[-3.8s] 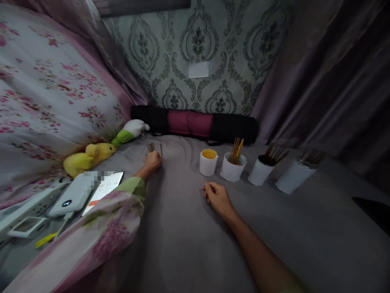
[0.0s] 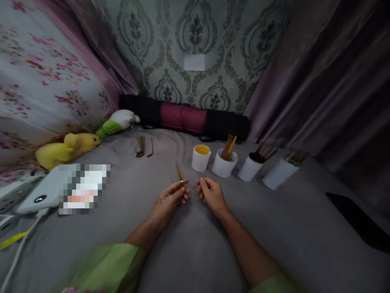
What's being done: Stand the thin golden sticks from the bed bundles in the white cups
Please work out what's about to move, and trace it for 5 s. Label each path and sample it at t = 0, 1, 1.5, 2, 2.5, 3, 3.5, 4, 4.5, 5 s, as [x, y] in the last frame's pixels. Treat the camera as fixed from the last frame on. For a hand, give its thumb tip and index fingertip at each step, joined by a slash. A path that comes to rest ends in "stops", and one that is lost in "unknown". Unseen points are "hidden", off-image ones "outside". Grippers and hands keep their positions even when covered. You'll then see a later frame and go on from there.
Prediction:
thin golden stick: [179, 173] [193, 166] [200, 169] [200, 176] [205, 177] [206, 176] [207, 178] [210, 176] [210, 178] [211, 179]
left hand: [187, 188]/[189, 180] [190, 194]/[195, 187] [188, 195]/[196, 190] [184, 196]/[192, 190] [186, 195]/[192, 190] [187, 192]/[191, 189] [193, 194]/[196, 191] [197, 200]/[199, 195] stops
right hand: [202, 177]/[197, 183] [204, 176]/[197, 182] [205, 176]/[197, 181] [205, 175]/[197, 179] [201, 176]/[197, 179] [205, 175]/[200, 179] [208, 174]/[203, 179] [208, 175]/[204, 180] [218, 164]/[213, 167] [227, 156]/[222, 159]

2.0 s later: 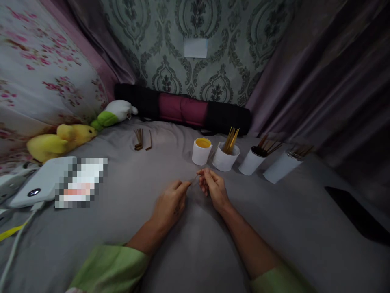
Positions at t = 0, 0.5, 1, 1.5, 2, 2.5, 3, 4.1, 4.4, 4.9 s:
thin golden stick: [202, 171] [206, 172] [207, 171] [209, 172] [211, 171] [212, 173] [213, 174] [228, 169] [239, 159] [253, 142]
left hand: [185, 191]/[193, 184] [186, 190]/[193, 185] [188, 187]/[191, 184] [194, 189]/[197, 186] [198, 195]/[201, 190] [199, 197]/[201, 192] [198, 197]/[201, 192] [191, 187]/[195, 187] stops
right hand: [207, 170]/[198, 174] [203, 171]/[198, 174] [206, 169]/[201, 174] [209, 169]/[204, 174] [210, 170]/[205, 175] [220, 158]/[214, 162] [230, 150]/[225, 153] [251, 147]/[248, 152] [266, 136]/[262, 141] [283, 117]/[278, 123]

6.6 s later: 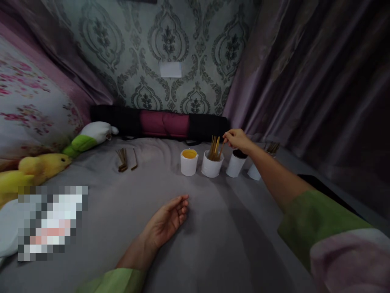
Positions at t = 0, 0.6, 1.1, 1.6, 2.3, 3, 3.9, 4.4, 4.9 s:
left hand: [183, 199]/[188, 197] [183, 199]/[188, 197] [183, 199]/[188, 197] [184, 200]/[188, 197] [186, 202]/[189, 198] [185, 203]/[189, 200] [182, 200]/[185, 199] [181, 199]/[186, 198] [173, 189]/[176, 188]
right hand: [224, 134]/[222, 138] [221, 139]/[220, 142] [222, 139]/[220, 142] [220, 140]/[219, 142] [226, 141]/[224, 142] [227, 152]/[223, 157] [190, 177]/[187, 184] [190, 184]/[187, 190] [189, 185]/[186, 191]

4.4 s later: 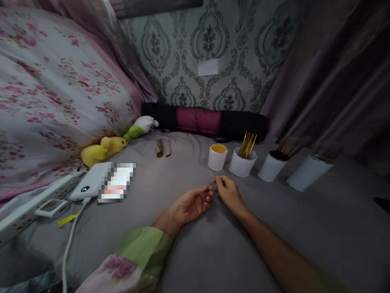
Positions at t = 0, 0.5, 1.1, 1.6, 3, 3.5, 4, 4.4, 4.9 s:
thin golden stick: [170, 148] [170, 148] [170, 148] [170, 148] [172, 146] [179, 148] [183, 151] [187, 157] [194, 165]
left hand: [207, 188]/[212, 188] [201, 178]/[203, 178] [175, 157]/[175, 157] [169, 155]/[169, 153] [171, 157]/[171, 156] [180, 154]/[179, 152] [186, 159]/[186, 154] [191, 164]/[193, 160] [199, 173]/[201, 169]

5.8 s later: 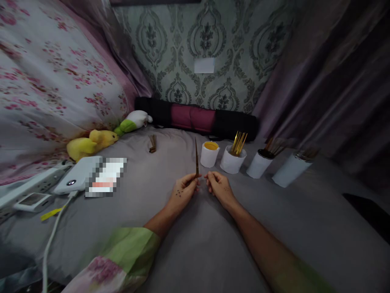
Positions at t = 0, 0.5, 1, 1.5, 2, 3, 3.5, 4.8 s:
thin golden stick: [197, 159] [209, 161] [214, 165] [213, 169] [219, 163] [216, 173] [216, 174] [225, 176]
left hand: [199, 181]/[203, 176] [203, 187]/[209, 181] [203, 189]/[212, 186] [203, 190]/[210, 190] [206, 190]/[209, 187] [208, 195]/[210, 189] stops
right hand: [209, 172]/[204, 178] [213, 169]/[207, 175] [218, 166]/[210, 172] [216, 167]/[211, 172] [215, 167]/[212, 172] [217, 170]/[212, 174] [216, 171]/[213, 175] [245, 155]/[241, 160]

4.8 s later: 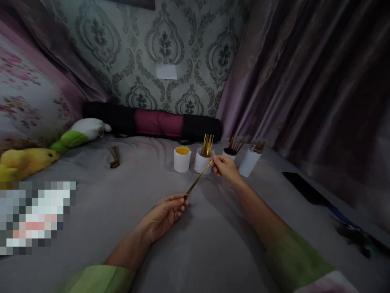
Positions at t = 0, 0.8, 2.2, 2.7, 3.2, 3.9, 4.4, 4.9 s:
thin golden stick: [199, 178] [215, 160] [213, 141] [210, 143] [208, 144] [208, 146] [210, 145] hidden
left hand: [185, 202]/[186, 196] [179, 195]/[184, 193] [178, 193]/[183, 192] stops
right hand: [213, 155]/[211, 160] [233, 137]/[231, 144] [220, 124]/[217, 128] [213, 129]/[210, 133] [209, 132]/[207, 136] [210, 134]/[208, 137] [212, 134]/[210, 134] [207, 131]/[207, 136]

